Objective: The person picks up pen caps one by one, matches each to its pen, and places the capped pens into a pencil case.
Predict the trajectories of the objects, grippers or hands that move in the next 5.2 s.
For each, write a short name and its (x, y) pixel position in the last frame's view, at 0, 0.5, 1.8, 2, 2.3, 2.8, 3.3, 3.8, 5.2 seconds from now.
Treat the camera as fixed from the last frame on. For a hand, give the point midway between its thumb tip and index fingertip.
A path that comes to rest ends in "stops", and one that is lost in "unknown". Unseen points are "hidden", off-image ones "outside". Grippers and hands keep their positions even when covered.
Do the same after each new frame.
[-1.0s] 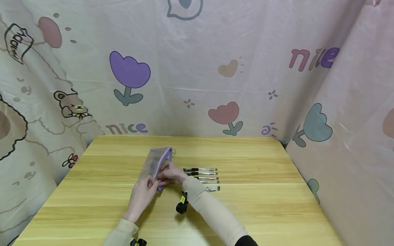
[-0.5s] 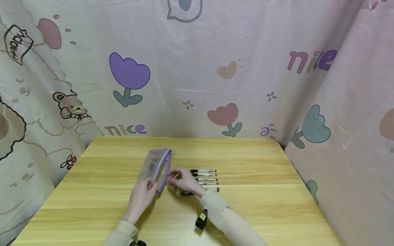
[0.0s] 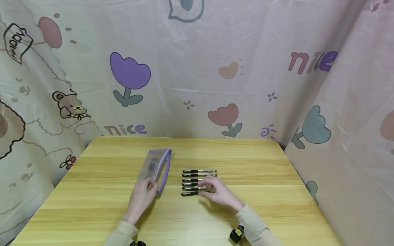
clear pen with black cap: (198, 193) (200, 193) (200, 193) (200, 193) (200, 193) (200, 192) (200, 192) (199, 192) (200, 177)
right hand: (195, 192) (204, 196) (203, 197) (203, 198) (203, 197) (203, 196) (203, 196) (203, 195) (200, 187)

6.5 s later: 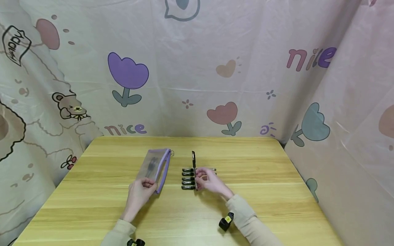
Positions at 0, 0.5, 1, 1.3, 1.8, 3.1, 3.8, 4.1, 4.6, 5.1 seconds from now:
clear pen with black cap: (195, 171) (190, 171) (185, 171) (182, 170) (176, 171) hidden hidden hidden hidden hidden
right hand: (191, 179) (186, 179) (180, 177) (177, 177) (169, 177) (163, 176) (195, 184) (204, 185) (206, 190) (204, 190)

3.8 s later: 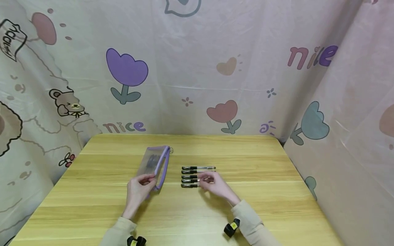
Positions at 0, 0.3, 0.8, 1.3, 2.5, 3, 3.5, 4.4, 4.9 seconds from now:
clear pen with black cap: (199, 186) (199, 186) (199, 186) (200, 186) (199, 186) (199, 186) (199, 186) (200, 182) (201, 177)
right hand: (194, 182) (204, 183) (205, 188) (204, 189) (203, 189) (203, 189) (203, 189) (204, 187) (202, 183)

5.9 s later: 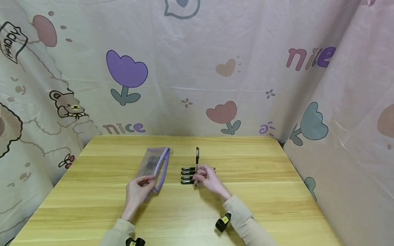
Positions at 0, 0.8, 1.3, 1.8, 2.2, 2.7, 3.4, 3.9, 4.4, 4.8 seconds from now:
clear pen with black cap: (197, 166) (170, 169) hidden hidden hidden hidden hidden hidden hidden hidden
right hand: (191, 175) (164, 174) (153, 178) (155, 178) (177, 182) (200, 183) (198, 185) (198, 184) (198, 183) (195, 179)

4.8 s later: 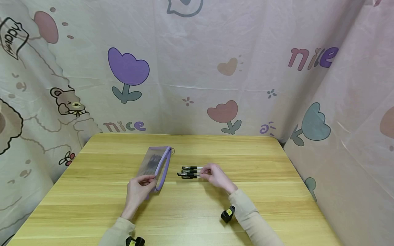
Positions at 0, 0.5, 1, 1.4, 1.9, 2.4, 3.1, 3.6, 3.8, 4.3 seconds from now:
clear pen with black cap: (196, 175) (192, 169) (186, 164) (185, 163) (178, 166) (170, 168) hidden hidden hidden hidden
right hand: (196, 178) (191, 173) (185, 169) (180, 170) (172, 168) (161, 171) (154, 173) (183, 178) (195, 178) (198, 179)

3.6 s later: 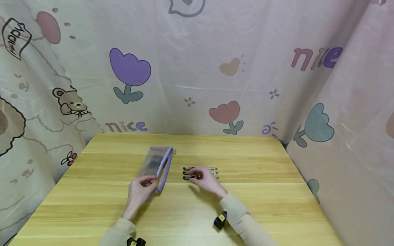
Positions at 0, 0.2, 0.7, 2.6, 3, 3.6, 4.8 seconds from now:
clear pen with black cap: (198, 177) (198, 177) (198, 177) (200, 177) (200, 175) (198, 172) (185, 170)
right hand: (184, 179) (196, 179) (200, 180) (197, 180) (197, 179) (194, 176) (179, 175)

